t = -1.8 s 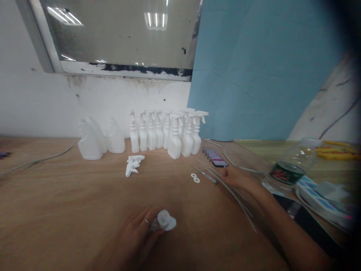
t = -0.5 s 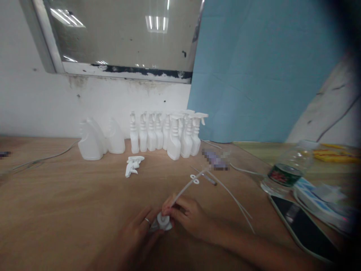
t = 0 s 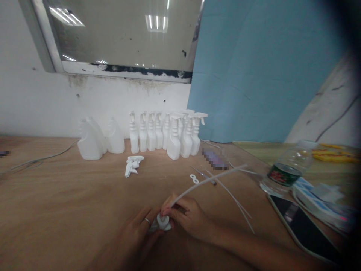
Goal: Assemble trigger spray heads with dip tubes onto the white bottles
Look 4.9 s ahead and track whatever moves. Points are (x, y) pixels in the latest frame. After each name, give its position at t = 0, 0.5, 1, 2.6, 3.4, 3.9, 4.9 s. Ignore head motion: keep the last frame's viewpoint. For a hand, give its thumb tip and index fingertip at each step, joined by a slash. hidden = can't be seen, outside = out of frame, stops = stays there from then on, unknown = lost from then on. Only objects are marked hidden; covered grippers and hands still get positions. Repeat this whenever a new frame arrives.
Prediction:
white trigger spray head: (162, 223) (164, 223) (164, 223) hidden (250, 182) (208, 212) (205, 212)
translucent dip tube: (203, 181) (186, 172) (176, 171) hidden (197, 188) hidden hidden
white plastic bottle: (116, 139) (116, 139) (116, 139) (120, 139) (126, 186) (144, 217) (143, 216)
left hand: (158, 229)/(165, 213) (157, 228)/(164, 215) (158, 225)/(165, 211) (127, 141)/(109, 122) (128, 196)/(144, 181) (157, 232)/(169, 212) (152, 227)/(169, 212)

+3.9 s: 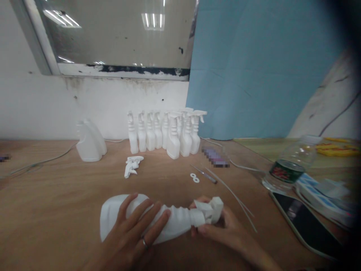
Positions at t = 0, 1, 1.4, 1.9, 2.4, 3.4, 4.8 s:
white trigger spray head: (208, 212) (204, 213) (203, 212) (205, 214) (202, 222) (194, 228) (234, 200)
white plastic bottle: (141, 220) (140, 219) (141, 218) (141, 220) (140, 220) (124, 228) (166, 215)
left hand: (156, 234)/(168, 214) (151, 229)/(168, 213) (151, 229)/(167, 214) (151, 233)/(168, 217) (148, 231)/(166, 217) (167, 244)/(171, 217) (145, 229)/(151, 205)
right hand: (196, 222)/(195, 213) (192, 226)/(193, 212) (190, 222)/(192, 213) (191, 218)/(194, 221) (191, 232)/(190, 222) (174, 245)/(170, 224) (222, 196)/(222, 175)

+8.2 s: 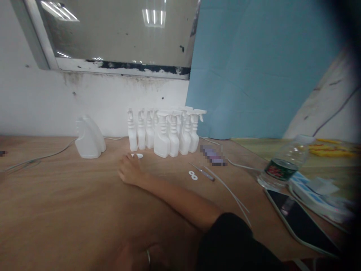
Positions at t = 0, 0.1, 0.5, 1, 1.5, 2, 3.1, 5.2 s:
white trigger spray head: hidden (131, 166) (152, 201) (157, 219) (159, 215) (164, 218) (161, 221) (164, 219)
right hand: (117, 173)/(116, 169) (127, 177)/(126, 169) (156, 206)/(150, 199) (165, 217)/(158, 209) (194, 177)/(190, 178) (172, 195)/(169, 199) (167, 228)/(161, 221) unknown

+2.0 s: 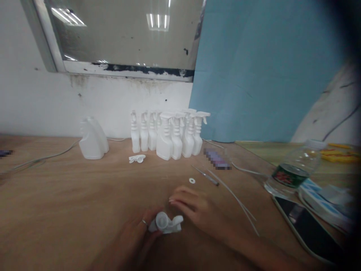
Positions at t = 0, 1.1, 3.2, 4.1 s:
white trigger spray head: (166, 224) (163, 227) (167, 225) (164, 230)
translucent dip tube: (235, 196) (235, 196) hidden (200, 188)
left hand: (155, 231)/(162, 212) (154, 235)/(164, 221) (156, 233)/(161, 216) (156, 240)/(164, 219)
right hand: (175, 200)/(171, 203) (169, 235)/(163, 226) unknown

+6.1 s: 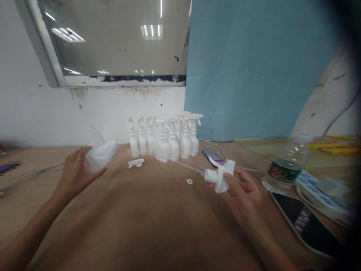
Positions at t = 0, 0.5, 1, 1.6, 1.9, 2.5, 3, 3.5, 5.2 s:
white trigger spray head: (221, 176) (221, 178) (192, 193) (194, 196) (192, 197) (197, 199) (197, 198) (194, 198) hidden
translucent dip tube: (187, 166) (173, 165) hidden hidden hidden hidden hidden hidden hidden
white plastic bottle: (100, 156) (110, 173) (142, 202) (143, 205) (141, 205) (145, 206) (146, 209) (146, 209) (110, 216)
left hand: (103, 161)/(90, 147) (107, 179)/(98, 158) (135, 210)/(143, 186) (135, 211)/(142, 188) (135, 211)/(142, 188) (136, 213)/(143, 189) (138, 217)/(143, 190) (137, 215)/(142, 191) (157, 239)/(160, 212)
right hand: (224, 171)/(224, 169) (225, 174)/(226, 170) (189, 199)/(187, 183) (186, 200)/(188, 186) (185, 205)/(190, 185) (185, 206)/(189, 189) (186, 204)/(191, 183) (183, 202)/(185, 203) unknown

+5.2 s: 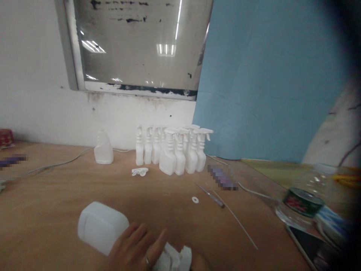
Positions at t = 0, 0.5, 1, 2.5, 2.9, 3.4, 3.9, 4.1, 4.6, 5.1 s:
white plastic bottle: (113, 233) (112, 232) (169, 214) (158, 161) stops
white trigger spray head: (140, 172) (140, 172) (140, 172) (142, 171) (150, 181) (163, 206) (161, 206) (163, 207) stops
small white ring gasket: (195, 199) (195, 199) (195, 199) (189, 203) (187, 205) hidden hidden hidden hidden hidden
left hand: outside/(166, 235) (163, 265)/(164, 245) (140, 216)/(149, 201) (151, 175)/(149, 170) (152, 185)/(152, 179) (164, 209)/(169, 200) (166, 214)/(170, 199) (166, 214)/(168, 198) (163, 217)/(167, 204) (161, 214)/(167, 205)

